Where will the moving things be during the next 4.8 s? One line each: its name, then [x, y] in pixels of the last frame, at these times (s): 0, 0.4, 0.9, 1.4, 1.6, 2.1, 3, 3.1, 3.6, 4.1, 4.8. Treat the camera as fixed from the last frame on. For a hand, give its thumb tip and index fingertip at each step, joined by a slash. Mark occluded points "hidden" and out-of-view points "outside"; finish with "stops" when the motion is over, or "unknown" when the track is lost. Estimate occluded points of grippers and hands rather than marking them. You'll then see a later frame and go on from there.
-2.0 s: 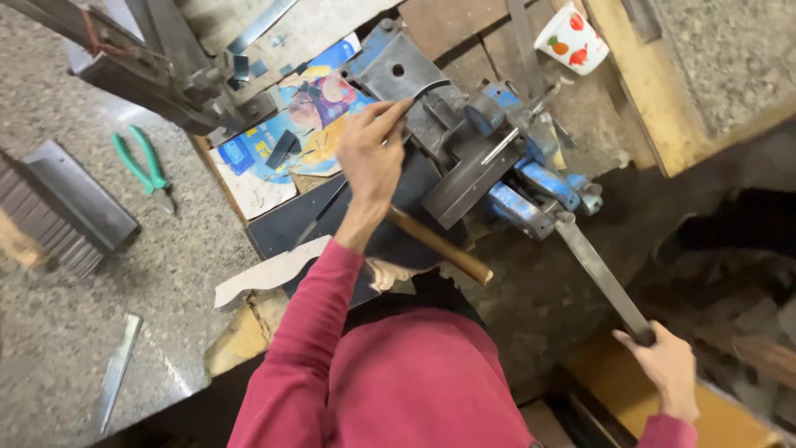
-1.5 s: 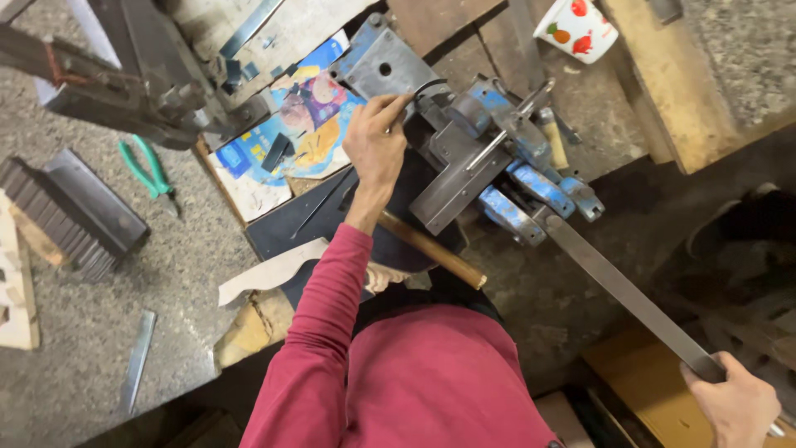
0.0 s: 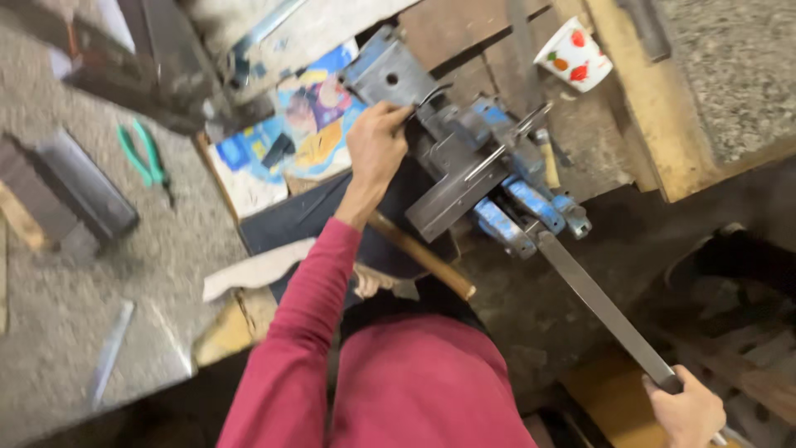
curved steel strip: [392, 129] [395, 126] [394, 135] [405, 131] [396, 129] [305, 276] [260, 300] [254, 299] [246, 296] stops
left hand: [399, 127]/[410, 109] [401, 127]/[417, 106] [405, 127]/[414, 108] [407, 127]/[412, 118] [405, 123]/[408, 114] [306, 263]/[305, 242] [267, 296]/[263, 291] [265, 290]/[260, 283] [266, 290]/[267, 281] [265, 286]/[264, 276] [265, 278]/[263, 273]
right hand: [640, 373]/[660, 369] [639, 367]/[656, 366] [650, 372]/[664, 368] [641, 365]/[655, 357] [634, 371]/[642, 362] [466, 287]/[482, 252] [315, 266]/[306, 258] [318, 263]/[308, 255] [330, 270]/[320, 261] stops

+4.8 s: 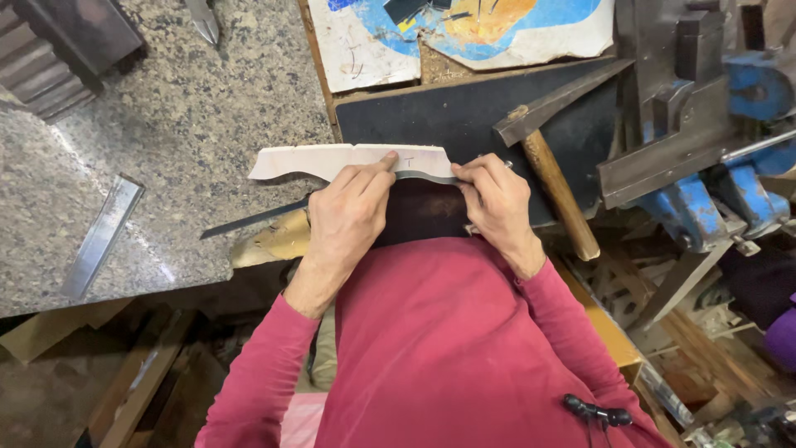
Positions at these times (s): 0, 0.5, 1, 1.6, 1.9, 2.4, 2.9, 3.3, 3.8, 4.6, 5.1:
curved steel strip: [333, 195] [349, 199] [524, 245] [677, 28] [659, 15] [681, 7] [678, 17] [702, 14] [795, 225] [380, 261] [366, 201]
long metal bender lever: [674, 289] [674, 289] [674, 289] [654, 276] [659, 283] [646, 269] [645, 270] [640, 265] [678, 297] stops
left hand: [386, 180]/[391, 173] [396, 188]/[409, 178] [539, 259]/[582, 232] [696, 49]/[780, 18] [670, 31]/[741, 8] [681, 21]/outside [701, 11]/outside [714, 16]/[734, 5] outside [392, 272]/[387, 240] [379, 204]/[380, 188]
right hand: [459, 179]/[460, 174] [470, 186]/[470, 182] [686, 261]/[730, 268] [662, 327]/[674, 328] [685, 351]/[693, 340] [670, 328]/[678, 328] [668, 322]/[673, 320] [652, 321]/[661, 321] outside [443, 247]/[438, 242] [449, 192]/[448, 180]

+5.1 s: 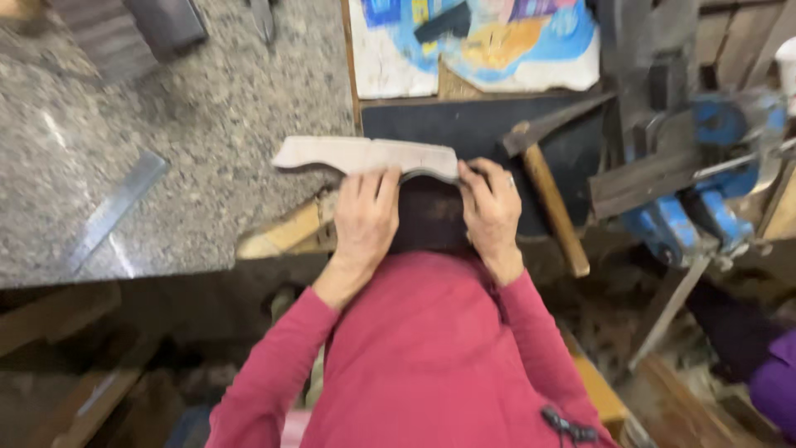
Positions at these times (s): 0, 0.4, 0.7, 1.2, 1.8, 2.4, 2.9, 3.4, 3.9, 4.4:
curved steel strip: [379, 187] [371, 188] [375, 186] [375, 189] [374, 188] [375, 190] [376, 188] [375, 188] [378, 187] [401, 165]
pale wavy wooden template: [367, 154] [362, 160] [363, 165] [363, 166] [364, 170] [364, 172] [364, 173] [366, 174] [372, 169] [354, 136]
left hand: [392, 191]/[396, 173] [406, 167]/[419, 142] [420, 167]/[419, 142] [415, 163]/[416, 142] [413, 163]/[415, 146] [414, 165]/[415, 146] [415, 166]/[416, 146] [412, 170]/[417, 141] [388, 191]/[412, 154] [401, 176]/[438, 148]
right hand: [458, 186]/[459, 172] [457, 181]/[462, 163] [461, 176]/[463, 163] [457, 175]/[461, 158] [456, 173]/[456, 151] [457, 175]/[455, 153] [458, 173]/[456, 155] [460, 170]/[456, 153] [466, 166]/[464, 151] [477, 177]/[493, 137]

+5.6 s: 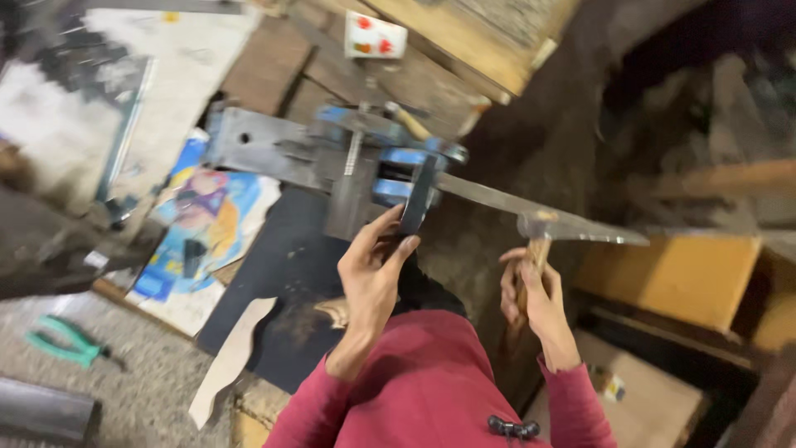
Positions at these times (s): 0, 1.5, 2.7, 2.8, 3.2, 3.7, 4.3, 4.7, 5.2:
curved steel strip: [404, 230] [459, 209] [244, 378] [241, 372] [246, 360] stops
pale wavy wooden template: [233, 357] [233, 357] [233, 357] [152, 412] [178, 372] [191, 359] [211, 355] [222, 355] [235, 348]
wooden-handled hammer: [531, 274] [530, 274] [387, 255] stops
left hand: [412, 242]/[399, 211] [458, 236]/[448, 200] [255, 364]/[247, 356] [252, 352]/[244, 349] [251, 332]/[233, 320] [253, 331]/[231, 321] [253, 328]/[232, 319] [251, 327]/[231, 319] [254, 359]/[232, 345]
right hand: [522, 264]/[505, 262] [525, 286]/[545, 249] [274, 342]/[242, 328] [272, 330]/[241, 322] [280, 310]/[253, 300] [279, 309]/[248, 297] [277, 305]/[245, 301] [268, 311]/[238, 306] [268, 309]/[237, 303]

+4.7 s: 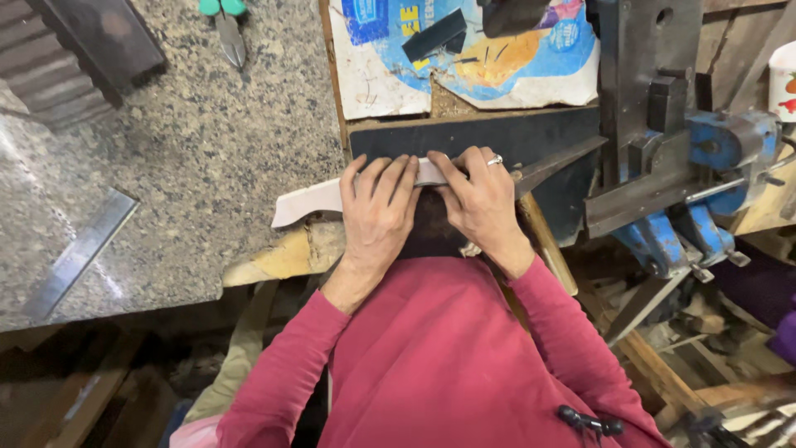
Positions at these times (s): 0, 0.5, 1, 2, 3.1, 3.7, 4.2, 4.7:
curved steel strip: [377, 209] [373, 213] [369, 202] [727, 108] [701, 98] [728, 200] [385, 234] [365, 221]
long metal bender lever: [645, 307] [645, 307] [645, 307] [633, 289] [625, 284] [656, 316] stops
pale wavy wooden template: [362, 187] [366, 179] [358, 172] [352, 153] [352, 153] [352, 153] [352, 153] [367, 170]
left hand: [413, 185]/[412, 159] [376, 216]/[381, 187] [376, 216]/[399, 182] [720, 115]/[777, 85] [706, 99]/[744, 84] [718, 204]/[779, 177] [390, 256]/[405, 246] [416, 201]/[424, 176]
right hand: [442, 186]/[431, 152] [443, 183]/[434, 148] [440, 180]/[433, 145] [644, 345]/[647, 350] [641, 337]/[647, 337] [743, 324]/[792, 324] [497, 238]/[523, 191] [470, 194]/[461, 167]

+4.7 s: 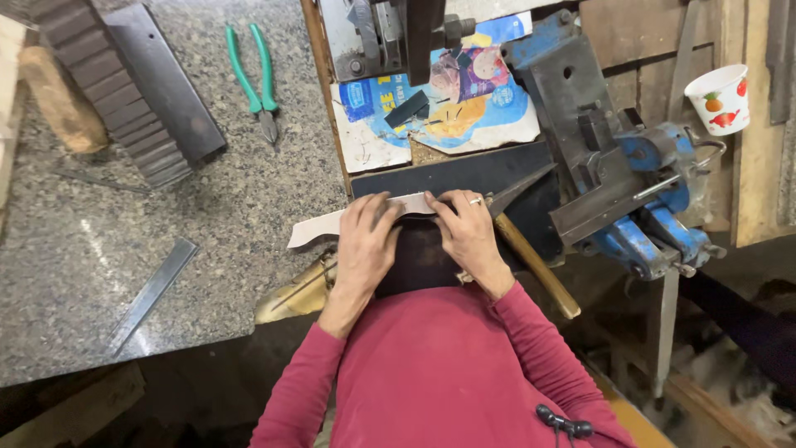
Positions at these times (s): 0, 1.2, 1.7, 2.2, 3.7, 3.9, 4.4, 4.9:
curved steel strip: [354, 245] [357, 233] [357, 235] [354, 235] [604, 134] [602, 128] [598, 124] [592, 120]
long metal bender lever: [665, 331] [665, 331] [665, 331] [665, 331] [663, 329] [658, 329] [644, 314] [648, 318]
pale wavy wooden template: [359, 215] [358, 215] [364, 211] [355, 208] [432, 221] stops
left hand: [394, 226]/[396, 203] [398, 213]/[405, 178] [401, 216]/[401, 178] [400, 219]/[400, 194] [610, 140]/[638, 116] [606, 127]/[637, 107] [598, 126]/[622, 112] [592, 125]/[610, 112]
right hand: [439, 218]/[425, 195] [436, 216]/[424, 188] [435, 217]/[424, 186] [434, 223]/[425, 191] [675, 386]/[686, 388] [673, 388]/[683, 389] [648, 362]/[658, 363] [650, 367]/[658, 368]

